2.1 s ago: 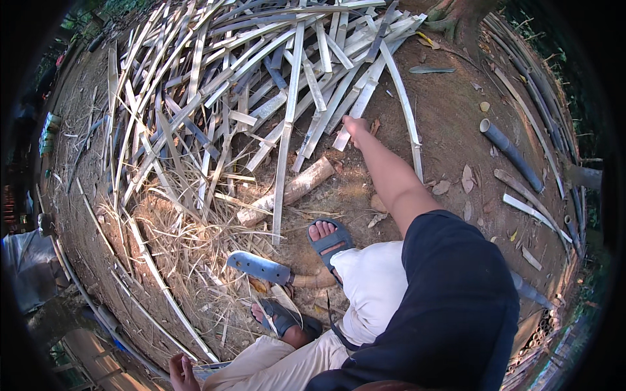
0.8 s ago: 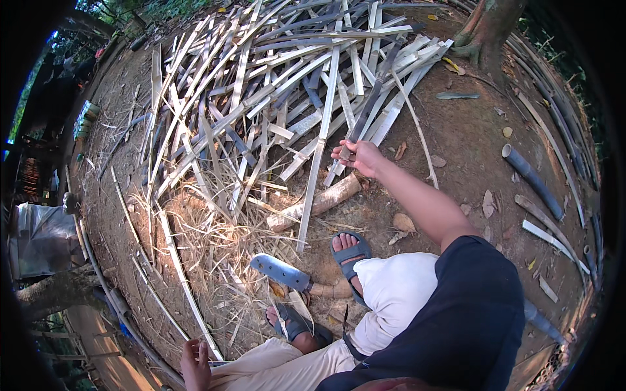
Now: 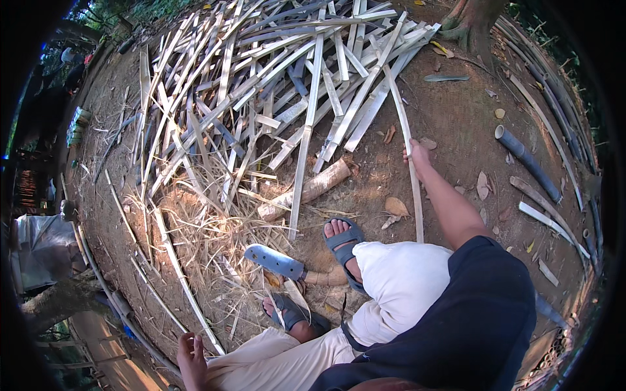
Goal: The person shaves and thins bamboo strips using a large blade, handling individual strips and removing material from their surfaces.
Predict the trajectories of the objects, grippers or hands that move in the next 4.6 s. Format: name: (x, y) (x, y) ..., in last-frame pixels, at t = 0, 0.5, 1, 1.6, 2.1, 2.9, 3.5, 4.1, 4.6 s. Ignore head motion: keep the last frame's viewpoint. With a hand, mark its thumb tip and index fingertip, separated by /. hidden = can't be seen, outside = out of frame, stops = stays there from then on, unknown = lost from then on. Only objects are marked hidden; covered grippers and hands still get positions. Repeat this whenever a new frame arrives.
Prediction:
long bamboo strip with dark outer skin: (407, 137) (409, 130) (482, 162) outside outside outside (150, 346) (157, 376) (168, 385)
large blade with wooden handle: (291, 268) (291, 268) (291, 268) (291, 268) (291, 268) (287, 262) (274, 317) stops
left hand: (195, 338)/(193, 338) (202, 326)/(196, 323) (201, 314)/(192, 305) unknown
right hand: (406, 138)/(402, 147) (403, 136)/(409, 141) (489, 215)/(497, 210) (168, 262)/(144, 284) (270, 240)/(262, 225) (309, 270)/(300, 242) (223, 289)/(216, 274) (193, 344)/(192, 340) (188, 356)/(191, 354)

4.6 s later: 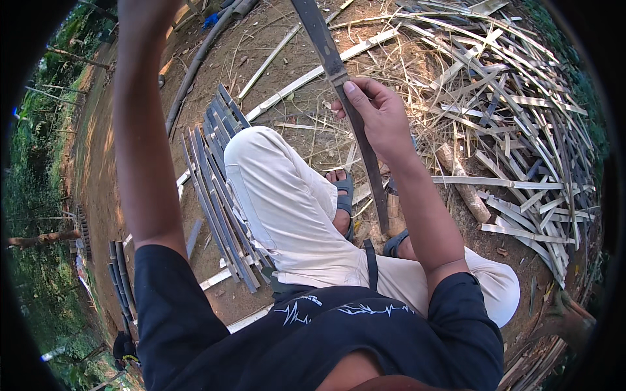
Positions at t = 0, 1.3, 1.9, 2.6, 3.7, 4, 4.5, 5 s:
long bamboo strip with dark outer skin: (328, 54) (318, 149) (307, 131) (244, 100) (288, 133) (298, 129) (312, 120) (298, 130)
large blade with wooden handle: (391, 187) (391, 187) (391, 187) (413, 174) (350, 137) (356, 132) (294, 170) (369, 113)
right hand: (351, 87)/(341, 88) (381, 87)/(368, 88) (363, 104)/(349, 109) (394, 193)/(407, 195) (359, 181)/(370, 172) (367, 174)/(379, 168) (353, 184)/(364, 176) (383, 154)/(391, 153)

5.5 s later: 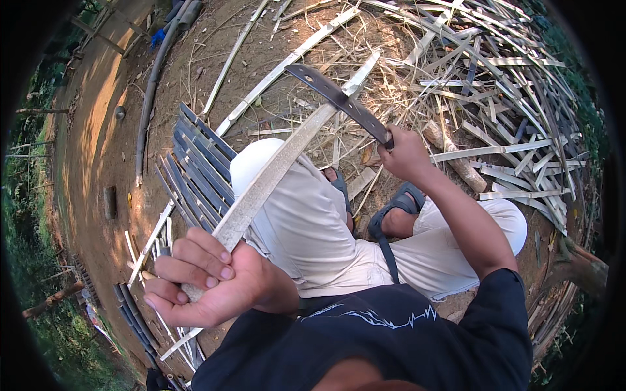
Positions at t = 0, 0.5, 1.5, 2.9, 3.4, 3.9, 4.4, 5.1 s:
long bamboo strip with dark outer skin: (284, 159) (324, 92) (299, 104) (349, 21) (394, 31) (432, 30) (246, 29) (326, 51)
large blade with wooden handle: (350, 108) (369, 66) (351, 84) (389, 89) (399, 108) (406, 97) (382, 107) (390, 106)
left hand: (141, 295)/(184, 294) (71, 292)/(136, 293) (72, 277)/(117, 291) outside outside (329, 216)/(330, 207) (331, 258)/(329, 255) (324, 124)/(315, 129)
right hand: (383, 142)/(389, 133) (399, 99)/(404, 94) (383, 107)/(385, 103) (390, 125)/(395, 129) (400, 130)/(405, 141) (410, 119)/(416, 131) (388, 130)/(393, 138) (399, 130)/(406, 137)

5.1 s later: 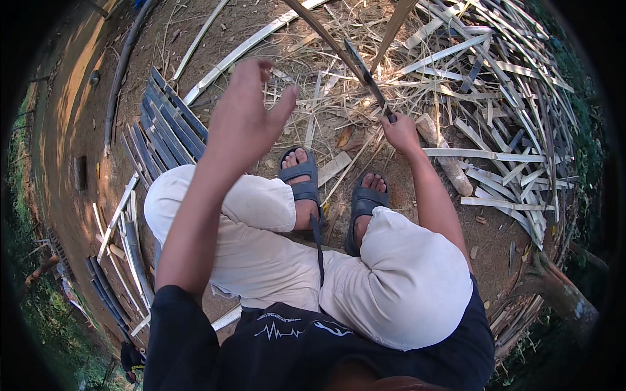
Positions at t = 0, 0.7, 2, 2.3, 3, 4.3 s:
long bamboo strip with dark outer skin: (311, 22) hidden hidden (348, 5) (214, 79) (179, 56)
large blade with wooden handle: (375, 90) (408, 109) (392, 119) (392, 119) (335, 106) (278, 103)
left hand: (291, 108)/(279, 112) (311, 144)/(301, 143) unknown
right hand: (381, 118)/(388, 126) (396, 112)/(412, 117) (278, 301)/(285, 294) (289, 234)/(296, 225) (369, 147)/(377, 143) (312, 182)/(330, 158)

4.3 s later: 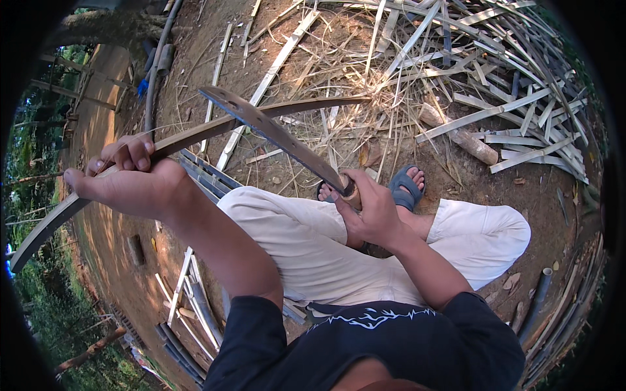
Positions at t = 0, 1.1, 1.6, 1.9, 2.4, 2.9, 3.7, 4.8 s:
long bamboo strip with dark outer skin: (201, 133) (284, 23) (315, 69) (332, 96) (320, 114) (325, 108) (332, 110) (347, 130)
large blade with wooden handle: (289, 145) (386, 160) stops
thin bamboo sliver: hidden hidden hidden hidden (375, 164) (397, 153) (533, 56) hidden
right hand: (339, 199)/(346, 174) (369, 144)/(374, 136) (361, 169)/(357, 177) (350, 183)/(350, 179) (366, 215)/(366, 212) (376, 226)/(386, 230) (509, 92)/(515, 84) (363, 153)/(368, 154)

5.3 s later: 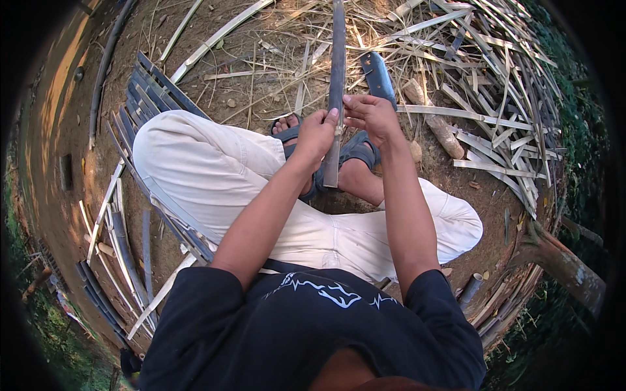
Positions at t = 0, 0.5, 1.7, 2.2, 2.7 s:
long bamboo strip with dark outer skin: (337, 66) (328, 54) (286, 59) (286, 73) (281, 100)
large blade with wooden handle: (382, 88) (382, 88) (366, 76) (292, 140) (324, 86)
left hand: (337, 108)/(338, 123) (321, 106)/(325, 121) (279, 150)/(296, 151) (288, 163)/(280, 161) (274, 195)/(265, 195)
right hand: (345, 97)/(344, 102) (403, 89)/(401, 92) (382, 143)/(393, 134) (349, 200)/(355, 175) (366, 131)/(376, 120)

